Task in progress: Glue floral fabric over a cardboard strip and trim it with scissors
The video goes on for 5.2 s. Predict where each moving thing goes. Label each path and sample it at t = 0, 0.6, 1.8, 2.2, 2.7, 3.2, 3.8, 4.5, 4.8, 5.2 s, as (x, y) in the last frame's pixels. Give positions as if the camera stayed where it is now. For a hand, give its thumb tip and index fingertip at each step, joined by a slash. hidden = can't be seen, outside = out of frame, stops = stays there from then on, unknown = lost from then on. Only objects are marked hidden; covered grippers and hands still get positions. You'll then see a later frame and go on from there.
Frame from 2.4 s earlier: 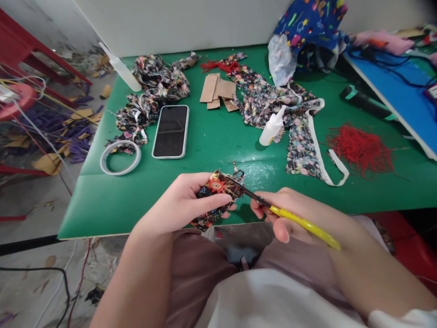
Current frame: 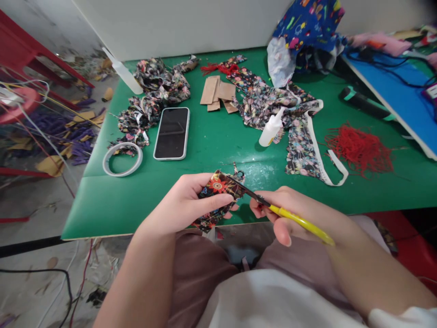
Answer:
left hand: (236, 197)/(232, 201) (236, 197)/(233, 200) (235, 197)/(234, 199) (239, 201)/(238, 204) (240, 199)/(239, 204) (240, 201)/(238, 204) (239, 201)/(237, 205) (241, 204)/(242, 205) stops
right hand: (252, 228)/(263, 219) (251, 226)/(265, 221) (260, 230)/(258, 217) (283, 250)/(256, 217) (269, 217)/(262, 221) (264, 222)/(262, 223) (265, 221)/(263, 223) (288, 242)/(254, 218) (277, 232)/(257, 221) (253, 216)/(262, 222)

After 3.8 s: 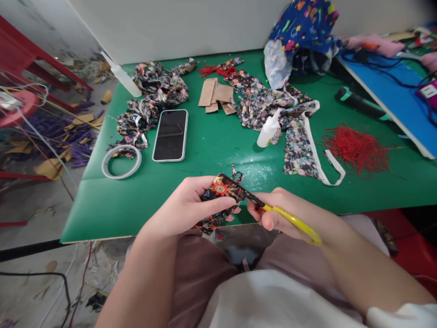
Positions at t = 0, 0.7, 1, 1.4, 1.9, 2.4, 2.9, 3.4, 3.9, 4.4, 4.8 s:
floral fabric-covered cardboard strip: (219, 199) (221, 200) (222, 200) (222, 200) (223, 200) (223, 200) (225, 201) (225, 201) (224, 201) (226, 183) (234, 182)
scissors with red and yellow handles: (267, 208) (268, 209) (267, 209) (267, 208) (266, 208) (267, 207) (267, 207) (266, 207) (268, 199) (270, 194) (274, 194)
left hand: (237, 202)/(236, 205) (239, 204)/(240, 205) (241, 204)/(242, 206) (240, 204)/(241, 207) (240, 204)/(240, 207) (240, 204)/(241, 206) (243, 206)/(243, 208) (244, 206)/(244, 210) (241, 206)/(242, 208) (218, 186)/(241, 152) (225, 186)/(247, 151)
right hand: (262, 221)/(261, 224) (285, 241)/(253, 218) (274, 231)/(256, 221) (251, 216)/(261, 222) (256, 220)/(260, 223) (282, 245)/(254, 217) (273, 224)/(255, 221) (257, 221)/(250, 223) (257, 212)/(256, 211) (242, 205)/(248, 199) (244, 201)/(250, 196)

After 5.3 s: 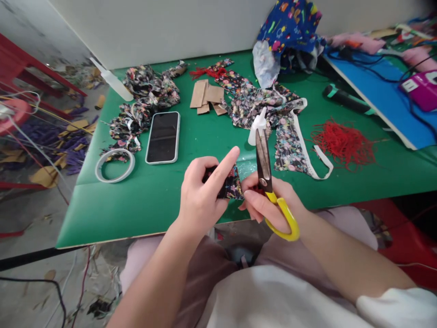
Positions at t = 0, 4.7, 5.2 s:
floral fabric-covered cardboard strip: (225, 183) (263, 183) (265, 184)
scissors with red and yellow handles: (269, 189) (278, 170) (278, 170)
left hand: (222, 182)/(239, 150) (283, 189)/(281, 155) (281, 190)/(283, 157)

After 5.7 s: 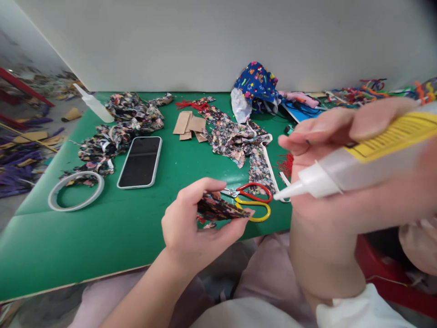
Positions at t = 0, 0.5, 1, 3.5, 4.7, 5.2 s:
floral fabric-covered cardboard strip: (220, 209) (208, 190) (204, 191) (230, 207) stops
glue bottle with yellow label: (365, 161) (267, 146) (249, 151) hidden hidden hidden
left hand: (239, 208)/(222, 183) (224, 186)/(207, 169) (223, 189)/(203, 169) (246, 211)/(235, 187) stops

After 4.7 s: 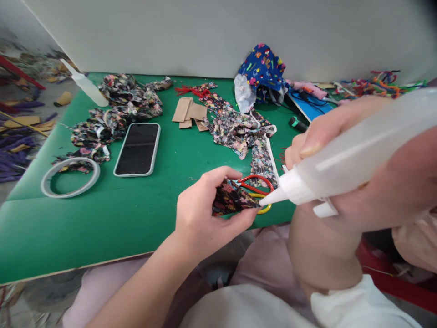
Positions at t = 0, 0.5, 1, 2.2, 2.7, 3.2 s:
floral fabric-covered cardboard strip: (233, 199) (233, 198) (230, 196) (226, 194) stops
glue bottle with yellow label: hidden hidden hidden (284, 135) (289, 138) (303, 139)
left hand: (249, 203)/(241, 175) (249, 202)/(241, 176) (248, 201)/(236, 174) (245, 198)/(231, 170) stops

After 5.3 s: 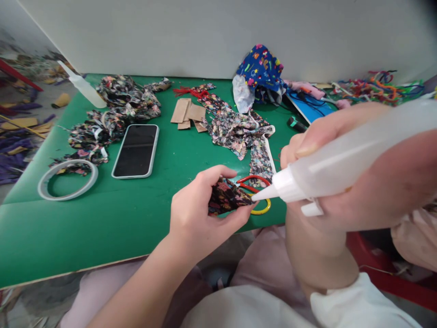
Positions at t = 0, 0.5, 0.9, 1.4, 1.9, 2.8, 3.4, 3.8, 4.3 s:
floral fabric-covered cardboard strip: (227, 197) (224, 196) (218, 197) (204, 183) (182, 177) (187, 195) (183, 192) (183, 196) (179, 186)
glue bottle with yellow label: hidden hidden hidden (243, 114) (209, 145) stops
left hand: (244, 200)/(234, 173) (244, 202)/(232, 173) (245, 203)/(223, 176) (222, 182)/(200, 170) (198, 171)/(189, 162) (209, 185)/(204, 182) (203, 175)/(196, 176) (206, 181)/(202, 180) (201, 180)/(197, 173)

